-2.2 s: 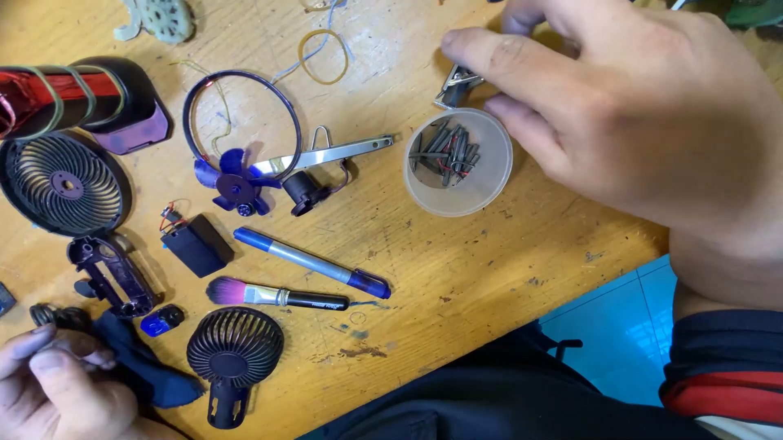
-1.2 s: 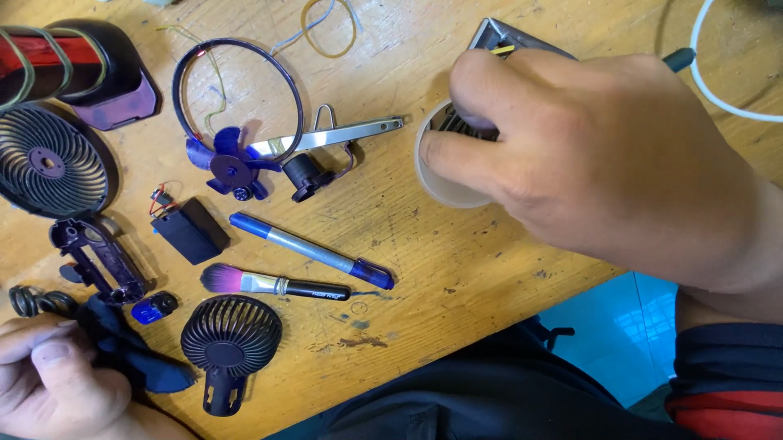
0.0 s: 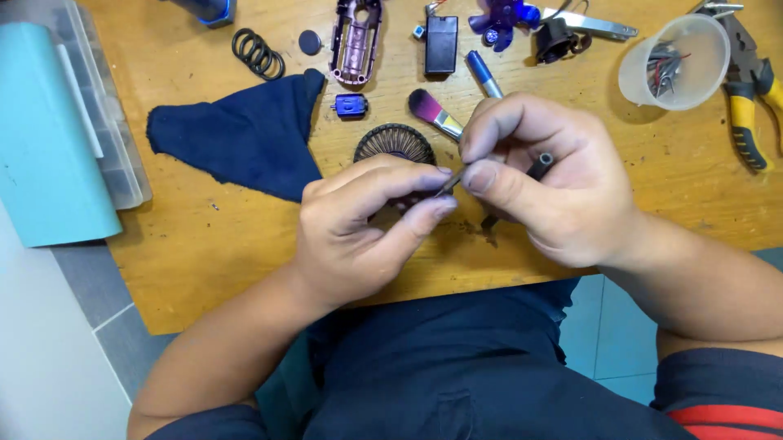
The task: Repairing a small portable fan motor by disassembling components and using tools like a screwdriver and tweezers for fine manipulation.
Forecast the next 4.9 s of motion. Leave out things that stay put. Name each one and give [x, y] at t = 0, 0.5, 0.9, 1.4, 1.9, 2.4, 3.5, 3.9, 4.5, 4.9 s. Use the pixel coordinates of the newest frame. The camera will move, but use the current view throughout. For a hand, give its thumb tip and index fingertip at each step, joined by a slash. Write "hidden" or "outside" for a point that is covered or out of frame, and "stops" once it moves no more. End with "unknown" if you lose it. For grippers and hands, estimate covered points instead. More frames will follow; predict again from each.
dark precision screwdriver: [526, 181] [501, 214] [496, 216] [504, 178] [513, 141] [521, 105] [490, 136] [470, 149] [464, 165] [463, 170]
metal screwdriver bit: [450, 183] [467, 210] [478, 212] [473, 161] [468, 116] [464, 77] [442, 128] [438, 147] [433, 165] [433, 171]
blue motor casing: [351, 105] [351, 105] [351, 105] [351, 105] [351, 105] [343, 101] [393, 130] [404, 143] [410, 163] [407, 170]
left hand: [449, 204]/[444, 180] [453, 220]/[456, 205] [462, 219]/[473, 205] [457, 235]/[481, 224] [458, 240]/[478, 225] [346, 120]/[314, 99] [415, 140]/[415, 94] [421, 153]/[422, 108] [419, 170]/[425, 143] [416, 177]/[427, 149]
right hand: [467, 173]/[470, 163] [451, 240]/[454, 91] [454, 237]/[433, 104] [443, 275]/[410, 147] [442, 278]/[411, 151] [520, 122]/[504, 86] [502, 146]/[483, 118] [500, 161]/[484, 138] [499, 171]/[482, 156] [491, 175]/[478, 161]

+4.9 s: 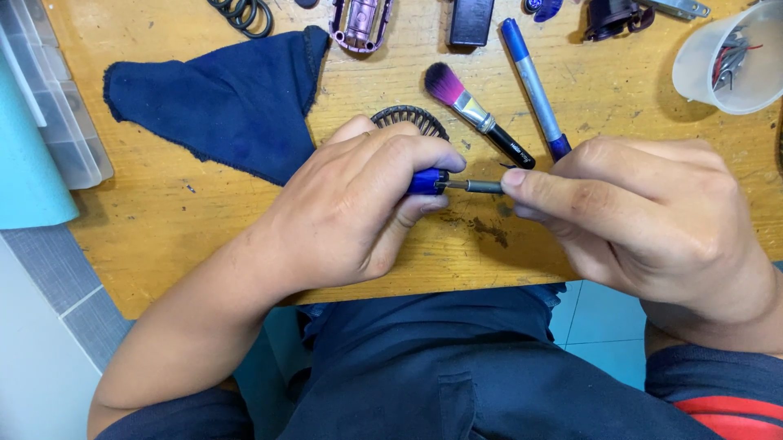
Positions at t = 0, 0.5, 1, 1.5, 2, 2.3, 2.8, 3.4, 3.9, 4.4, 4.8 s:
dark precision screwdriver: [492, 187] [496, 195] [496, 195] [498, 190] [497, 181] [497, 192] [495, 186] [492, 193] [512, 169] [534, 174] [550, 168]
metal screwdriver bit: [455, 185] [460, 193] [460, 194] [462, 188] [461, 177] [462, 189] [459, 183] [458, 191] [468, 160] [460, 154] [487, 145]
blue motor casing: [426, 182] [425, 190] [424, 191] [426, 187] [428, 177] [424, 190] [424, 184] [422, 191] [393, 122] [405, 108] [410, 108]
left hand: [437, 193]/[452, 162] [435, 205]/[458, 171] [436, 207]/[456, 172] [442, 203]/[460, 166] [440, 192]/[457, 155] [436, 210]/[459, 168] [439, 201]/[458, 165] [435, 213]/[457, 176] [402, 136]/[440, 111] [398, 134]/[437, 71] [411, 131]/[412, 90]
right hand: [524, 195]/[511, 179] [535, 200]/[512, 188] [522, 211]/[512, 185] [526, 206]/[514, 182] [523, 193]/[516, 176] [520, 202]/[515, 180] [519, 196]/[512, 179] [514, 205]/[508, 181] [540, 182]/[523, 151] [509, 192]/[514, 146] [539, 178]/[543, 137]

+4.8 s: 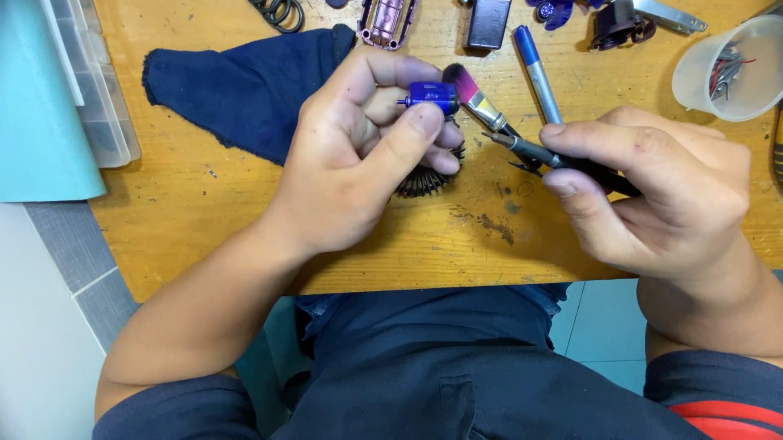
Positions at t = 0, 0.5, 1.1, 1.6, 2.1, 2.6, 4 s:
dark precision screwdriver: [558, 160] [515, 157] [529, 153] [511, 157] [511, 158] [509, 163] [503, 170]
metal screwdriver bit: [499, 138] [476, 143] [481, 132] [474, 145] [474, 147] [476, 154] [475, 162]
blue motor casing: [432, 98] [443, 125] [441, 131] [436, 148] [437, 151] [447, 140] [441, 147]
left hand: [432, 118]/[434, 82] [440, 141]/[467, 95] [455, 153]/[456, 100] [468, 170]/[448, 130] [473, 173]/[449, 130] [446, 155]/[468, 106] [433, 160]/[466, 129]
right hand: [548, 169]/[552, 132] [535, 169]/[521, 143] [536, 165]/[528, 135] [535, 173]/[516, 144] [535, 171]/[514, 145] [545, 174]/[518, 155] [531, 193]/[520, 162]

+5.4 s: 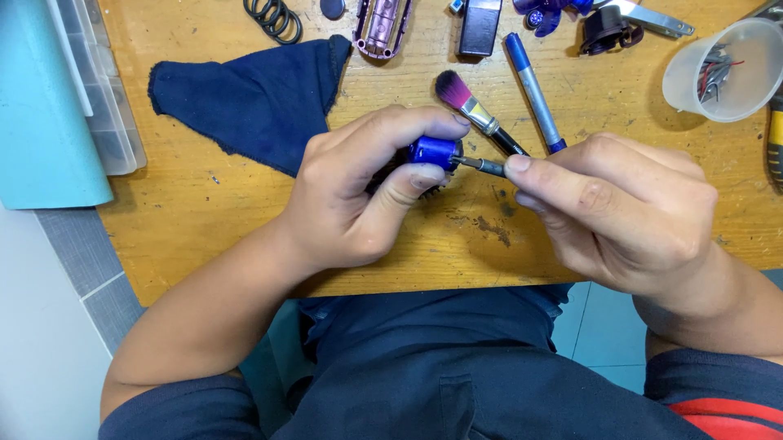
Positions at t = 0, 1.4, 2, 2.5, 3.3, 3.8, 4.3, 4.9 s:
dark precision screwdriver: [495, 169] [496, 174] [539, 172] [542, 169] [571, 132] [588, 73] [526, 122] [539, 92]
metal screwdriver bit: [467, 161] [471, 168] [494, 137] [505, 131] [552, 78] outside [473, 75] [504, 31]
blue motor casing: [436, 153] [437, 155] [475, 174] [477, 170] [436, 150] [477, 230] [436, 133] [448, 152]
black motor end cap: hidden hidden [498, 173] [502, 170] [541, 149] [559, 93] [505, 145] [511, 123]
purple fan grille with handle: hidden hidden hidden hidden hidden [411, 157] [351, 100] [332, 88]
navy blue cloth: [258, 100] [258, 100] [258, 100] [258, 100] [258, 100] [258, 100] [245, 95] [221, 90]
purple fan handle shell: [383, 23] [383, 23] [383, 23] [383, 23] [383, 23] [383, 23] outside [348, 10]
left hand: [436, 168]/[456, 130] [433, 167]/[460, 137] [476, 198]/[475, 158] [470, 191]/[470, 154] [410, 153]/[448, 132] [474, 229]/[495, 228] [435, 137]/[459, 102] [445, 164]/[452, 141]
right hand: [522, 190]/[510, 164] [526, 190]/[513, 170] [492, 198]/[505, 147] [495, 195]/[510, 147] [541, 167]/[546, 117] [582, 94]/[537, 76] [512, 141]/[486, 132] [519, 115]/[503, 105]

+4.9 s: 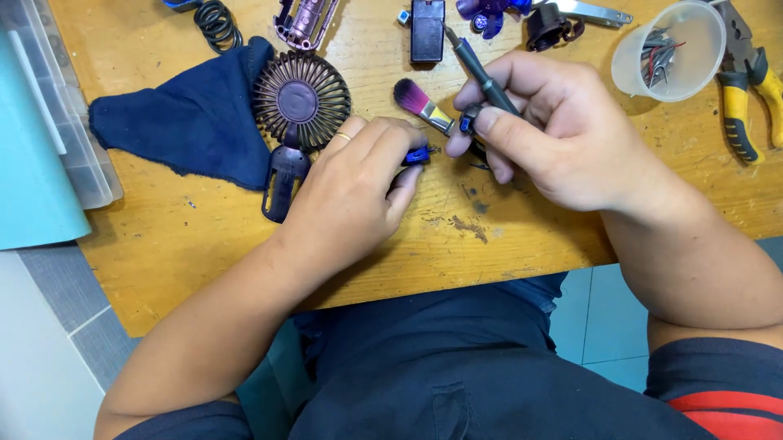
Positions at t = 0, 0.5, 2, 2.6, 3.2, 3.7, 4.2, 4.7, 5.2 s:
dark precision screwdriver: [492, 90] [467, 135] [474, 156] [478, 154] [486, 161] [484, 158] [489, 157] [491, 139] [488, 136]
metal screwdriver bit: [451, 37] [430, 89] [416, 139] [421, 139] [421, 148] [422, 146] [422, 143] [429, 121] [427, 117]
blue motor casing: [416, 155] hidden [404, 144] stops
black motor end cap: [470, 122] [444, 172] [379, 128] [384, 127] [387, 138] [383, 134] [393, 137] [384, 123] [371, 103]
purple fan grille with handle: [298, 115] [298, 115] [298, 115] [298, 115] [298, 115] [298, 115] [298, 115] [298, 115] [266, 97]
navy blue cloth: [198, 120] [198, 120] [198, 120] [198, 120] [198, 120] [198, 120] [198, 120] [198, 120] [173, 119]
left hand: [416, 168]/[418, 145] [448, 183]/[449, 140] [395, 136]/[388, 114] [407, 153]/[389, 115] [408, 153]/[404, 138] [409, 149]/[402, 134] [415, 151]/[411, 135] [404, 136]/[401, 118] [386, 111]/[382, 92]
right hand: [476, 114]/[461, 106] [455, 171]/[440, 156] [472, 167]/[464, 144] [472, 165]/[468, 144] [477, 169]/[468, 149] [471, 167]/[469, 151] [467, 168]/[465, 147] [479, 146]/[477, 124] [476, 144]/[476, 120]

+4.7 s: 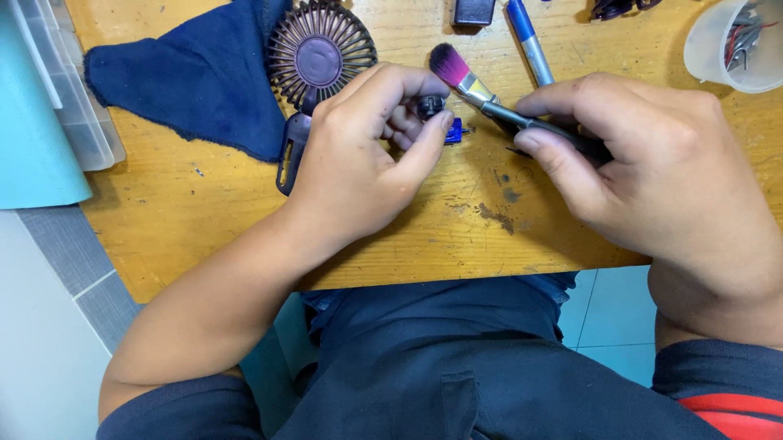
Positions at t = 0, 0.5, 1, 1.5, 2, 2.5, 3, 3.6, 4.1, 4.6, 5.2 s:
dark precision screwdriver: [542, 128] [538, 123] [484, 144] [534, 109] [532, 121] [544, 118] [546, 123] [564, 113] [557, 68] [566, 57] [576, 79]
metal screwdriver bit: [472, 101] [468, 96] [424, 132] [477, 73] [483, 79] [500, 79] [495, 84] [523, 70] [502, 22] outside [532, 18]
blue motor casing: [453, 131] [453, 131] [453, 131] [454, 146] [466, 148] [460, 146] [456, 145] [456, 142] [435, 117] [443, 124] [449, 129]
black motor end cap: [429, 106] [414, 80] [396, 93] [379, 105] [379, 105] [379, 105] [379, 105] [379, 105] hidden hidden hidden
copper-wound motor rotor: hidden hidden hidden hidden hidden [487, 133] [485, 128] [495, 120] [505, 72] [511, 83] [511, 83]
purple fan grille with handle: [316, 73] [291, 64] stops
navy blue cloth: [199, 79] [184, 83] stops
left hand: [444, 119]/[444, 98] [424, 87]/[423, 65] [399, 128]/[410, 78] [455, 160]/[438, 138] [469, 151]/[466, 110] [468, 151]/[463, 106] [466, 151]/[459, 107] [466, 152]/[459, 105] [446, 131]/[430, 81] [451, 139]/[432, 90] [452, 148]/[437, 104]
right hand: [527, 135]/[528, 109] [522, 131]/[525, 104] [456, 151]/[463, 123] [498, 127]/[505, 92] [489, 139]/[497, 127] [501, 140]/[502, 107] [498, 146]/[510, 102] [515, 126]/[524, 111] [529, 73]/[539, 68] [537, 64]/[544, 19] [557, 88]/[551, 45]

